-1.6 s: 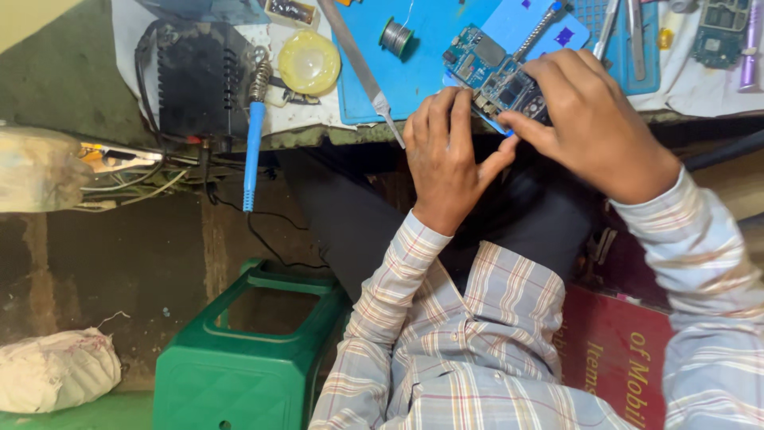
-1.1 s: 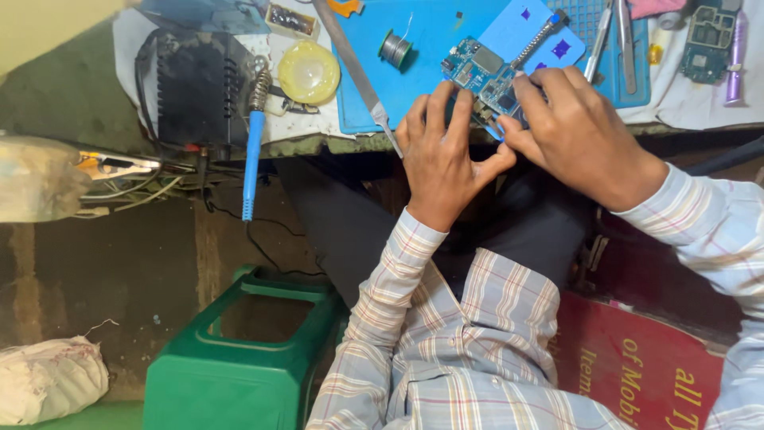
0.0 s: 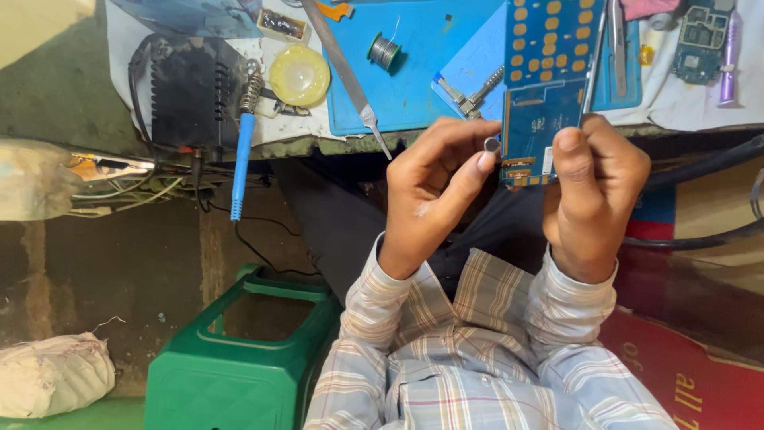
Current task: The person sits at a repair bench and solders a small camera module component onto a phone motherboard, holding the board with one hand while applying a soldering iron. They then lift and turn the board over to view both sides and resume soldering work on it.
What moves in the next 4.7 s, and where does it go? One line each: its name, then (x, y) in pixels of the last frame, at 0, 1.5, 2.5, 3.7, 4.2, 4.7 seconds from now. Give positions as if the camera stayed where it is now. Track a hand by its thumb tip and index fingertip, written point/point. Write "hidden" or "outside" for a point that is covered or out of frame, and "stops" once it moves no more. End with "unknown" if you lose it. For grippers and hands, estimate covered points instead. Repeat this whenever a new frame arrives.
blue phone motherboard: (547, 84) (559, 67) (540, 73) (549, 103) (536, 88) (567, 93)
left hand: (488, 160)/(493, 137) (487, 134)/(486, 129) (483, 140)/(484, 128) (483, 147)/(476, 125) (478, 142)/(471, 123) (495, 165)/(488, 136)
right hand: (569, 133)/(553, 168) (550, 155)/(571, 134) (550, 147)/(569, 129) (557, 150)/(561, 149) (541, 167)/(549, 131) (557, 146)/(566, 128)

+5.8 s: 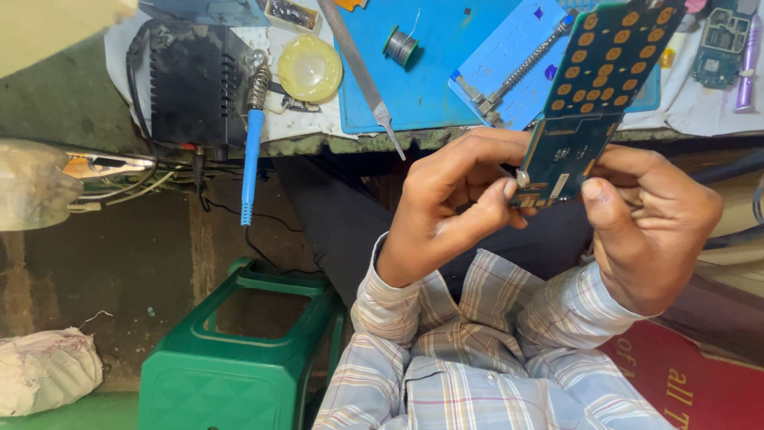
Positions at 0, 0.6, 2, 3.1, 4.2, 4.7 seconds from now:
blue phone motherboard: (591, 105) (602, 112) (616, 110) (495, 160) (467, 156) (487, 183)
left hand: (507, 187)/(525, 165) (507, 194)/(533, 173) (516, 205)/(535, 158) (530, 189)/(531, 172) (502, 183)/(509, 169) (516, 187)/(531, 163)
right hand: (597, 183)/(593, 149) (608, 195)/(603, 178) (614, 205)/(612, 182) (556, 193)/(615, 199) (534, 183)/(539, 167) (539, 167)/(555, 159)

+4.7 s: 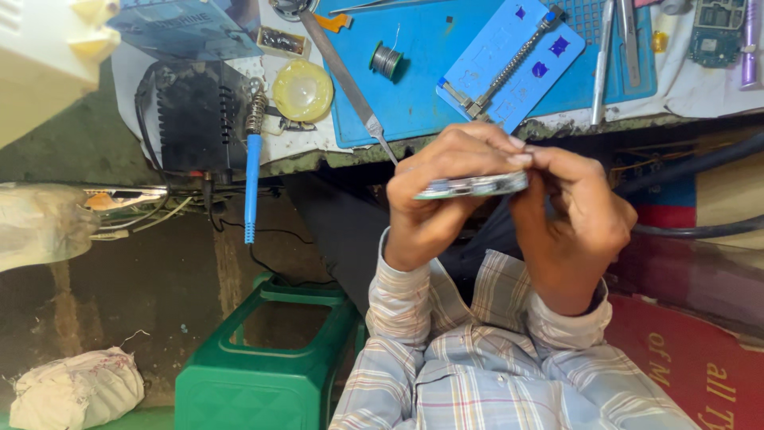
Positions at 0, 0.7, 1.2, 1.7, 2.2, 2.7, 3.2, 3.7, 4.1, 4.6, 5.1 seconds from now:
blue phone motherboard: (473, 186) (412, 199) (408, 141) (432, 163) (423, 168) (450, 169) (461, 168) (456, 159) (466, 156) (595, 184) (550, 167)
left hand: (499, 189)/(508, 165) (464, 196)/(459, 177) (444, 159)/(363, 78) (484, 157)/(430, 115) (480, 153)/(431, 129) (506, 168)/(449, 131) (522, 165)/(461, 126) (509, 161)/(453, 119) (467, 154)/(465, 106) (528, 186)/(498, 110) (544, 184)/(520, 182)
right hand: (526, 167)/(541, 157) (476, 172)/(496, 157) (452, 178)/(476, 157) (490, 223)/(527, 199) (485, 235)/(513, 191) (513, 225)/(539, 191) (531, 218)/(551, 178) (512, 211)/(547, 166) (509, 183)/(542, 167) (614, 206)/(641, 165) (616, 184)/(621, 142)

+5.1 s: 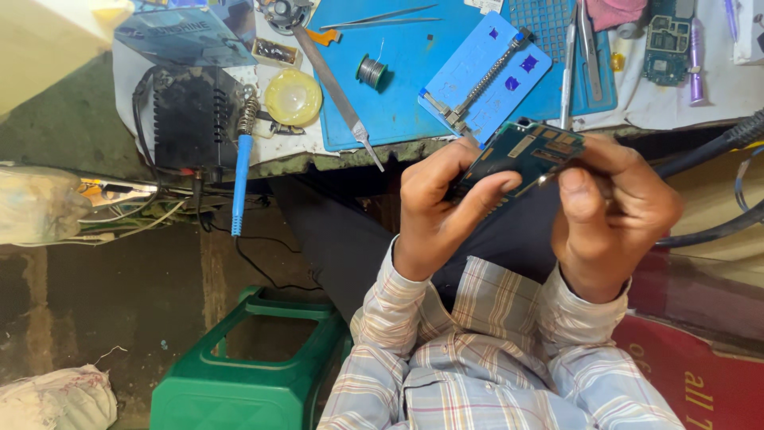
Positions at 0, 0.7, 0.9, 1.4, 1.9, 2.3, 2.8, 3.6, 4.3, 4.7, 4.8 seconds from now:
blue phone motherboard: (516, 161) (526, 163) (530, 164) (481, 169) (485, 173) (493, 169) (488, 158) (499, 172) (464, 163) stops
left hand: (512, 178)/(490, 176) (516, 184)/(494, 182) (515, 177)/(496, 179) (470, 167)/(460, 182) (473, 175)/(457, 188) (481, 176)/(462, 191) (497, 170)/(468, 179) (470, 190)/(463, 200) (435, 186)/(431, 185) (448, 186)/(435, 162) (460, 186)/(437, 150)
right hand: (572, 174)/(576, 139) (570, 156)/(586, 130) (579, 161)/(616, 138) (575, 174)/(574, 155) (542, 172)/(548, 147) (548, 171)/(550, 145) (510, 153)/(512, 124) (527, 170)/(534, 180) (513, 162)/(520, 148) (562, 71)/(580, 54) (565, 76)/(578, 65)

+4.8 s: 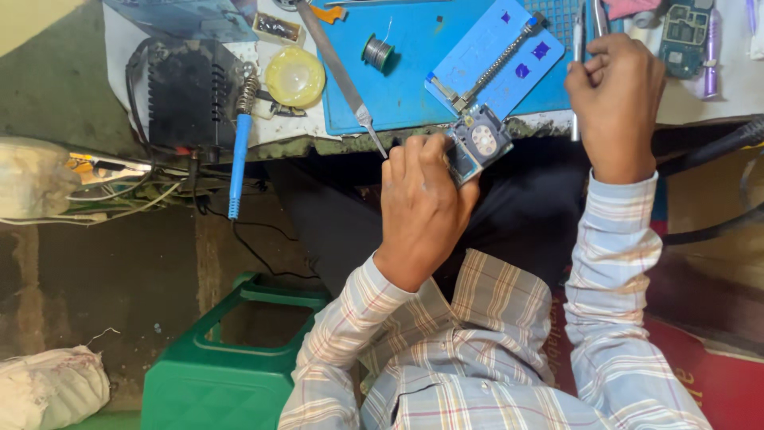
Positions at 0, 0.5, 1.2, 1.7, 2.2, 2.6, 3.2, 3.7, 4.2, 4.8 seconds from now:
blue phone motherboard: (468, 149) (473, 138) (477, 137) (471, 127) (470, 133) (471, 135) (474, 135) (475, 137) (473, 138) (467, 138)
silver scalpel: (577, 72) (515, 192) (522, 162) (505, 156) (524, 147) (523, 147) (526, 139) (546, 132) (525, 142) (511, 154)
left hand: (466, 175)/(444, 136) (465, 168)/(453, 138) (450, 155)/(451, 129) (446, 154)/(449, 142) (440, 162)/(448, 137) stops
right hand: (577, 64)/(591, 54) (523, 205)/(516, 169) (557, 198)/(534, 163) (533, 190)/(513, 152) (562, 181)/(539, 145) (560, 170)/(535, 143) (564, 143)/(544, 128) (562, 128)/(539, 125) (538, 144)/(522, 137) (534, 162)/(510, 149)

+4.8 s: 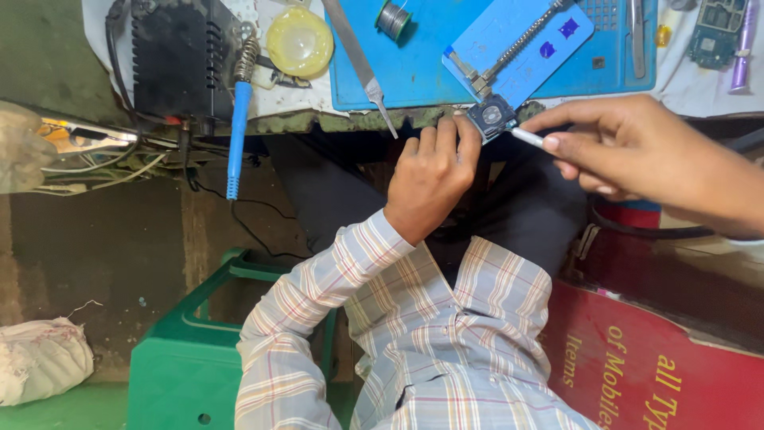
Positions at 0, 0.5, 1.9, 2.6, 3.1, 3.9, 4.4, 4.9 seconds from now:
blue phone motherboard: (485, 121) (497, 139) (476, 141) (475, 140) (476, 144) (482, 143) stops
silver scalpel: (537, 141) (542, 160) (540, 151) (533, 157) (532, 163) (545, 163) stops
left hand: (452, 141)/(453, 115) (457, 144)/(462, 122) (440, 153)/(450, 128) (441, 155)/(449, 131) (441, 151)/(448, 127) (446, 156)/(450, 134) stops
right hand: (555, 150)/(528, 135) (565, 179)/(544, 150) (569, 154)/(543, 145) (551, 165)/(530, 152) (551, 174)/(535, 150) (595, 191)/(564, 160) (593, 187)/(561, 158) (565, 183)/(544, 155)

